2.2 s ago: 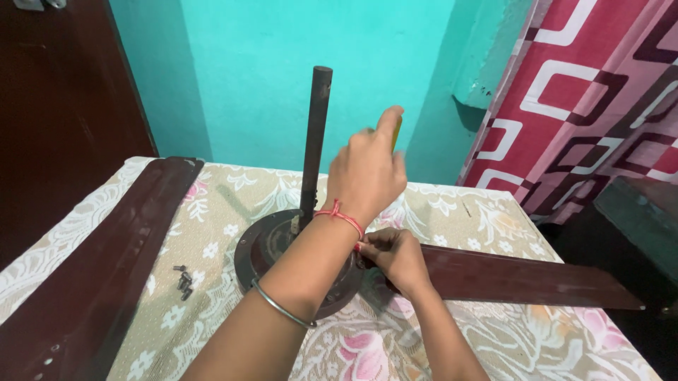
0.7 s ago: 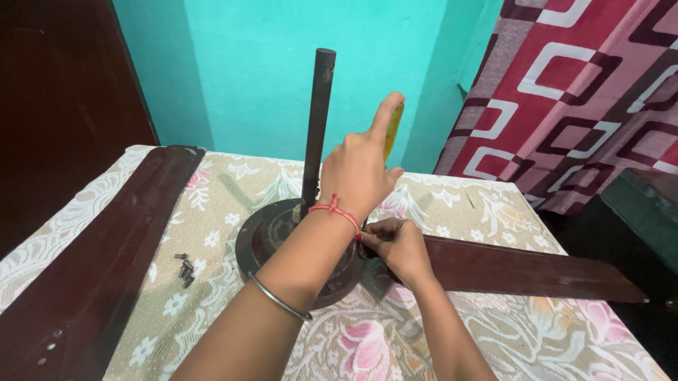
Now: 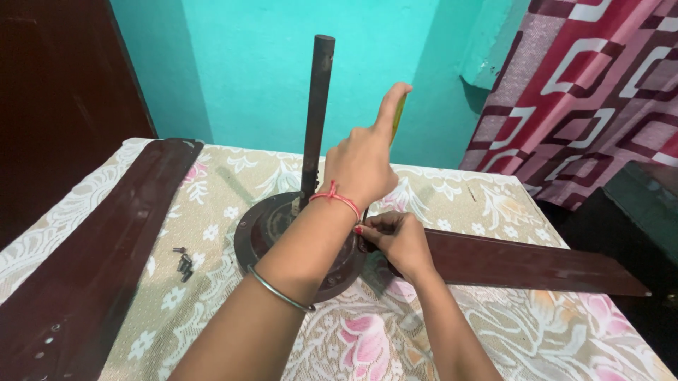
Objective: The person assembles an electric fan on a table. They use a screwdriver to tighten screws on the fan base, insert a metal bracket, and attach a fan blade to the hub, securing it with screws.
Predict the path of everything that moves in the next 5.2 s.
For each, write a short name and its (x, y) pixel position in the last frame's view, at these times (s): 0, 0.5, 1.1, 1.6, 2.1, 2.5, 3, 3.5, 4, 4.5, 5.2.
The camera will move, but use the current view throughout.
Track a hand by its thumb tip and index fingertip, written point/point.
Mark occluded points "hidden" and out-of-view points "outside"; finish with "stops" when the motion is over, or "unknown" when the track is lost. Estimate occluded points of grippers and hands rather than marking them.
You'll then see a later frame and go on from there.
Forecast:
dark brown fan blade: (513, 265) (510, 263) (508, 260) (507, 265) (529, 251) (533, 250) (537, 252) stops
left hand: (385, 169)/(403, 84) (387, 163)/(406, 85) (388, 162)/(400, 83) (397, 168)/(405, 87) (394, 164)/(395, 81) (397, 166)/(393, 87) (390, 166)/(402, 88) (382, 160)/(395, 82) (395, 166)/(396, 82) (389, 163)/(386, 85) (385, 163)/(393, 80)
right hand: (361, 229)/(363, 229) (362, 229)/(364, 229) (413, 216)/(424, 209) (457, 258)/(461, 257) (450, 250)/(465, 239) stops

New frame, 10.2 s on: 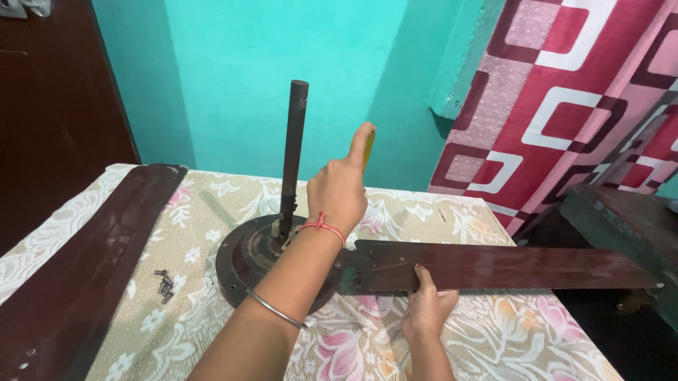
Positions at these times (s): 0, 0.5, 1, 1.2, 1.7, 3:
yellow-handled screwdriver: (367, 157) (364, 157) (359, 161) (368, 163) (413, 266) (333, 354)
dark brown fan blade: (496, 267) (495, 267) (496, 267) (495, 268) (502, 268) (480, 271)
left hand: (348, 185)/(368, 121) (348, 186)/(365, 121) (357, 191)/(363, 122) (361, 192)/(374, 122) (384, 285)/(422, 242) (337, 304)/(331, 265)
right hand: (419, 266)/(432, 260) (419, 261)/(430, 255) (414, 265)/(422, 256) (412, 265)/(419, 258) (420, 260)/(420, 260) (400, 270)/(409, 257)

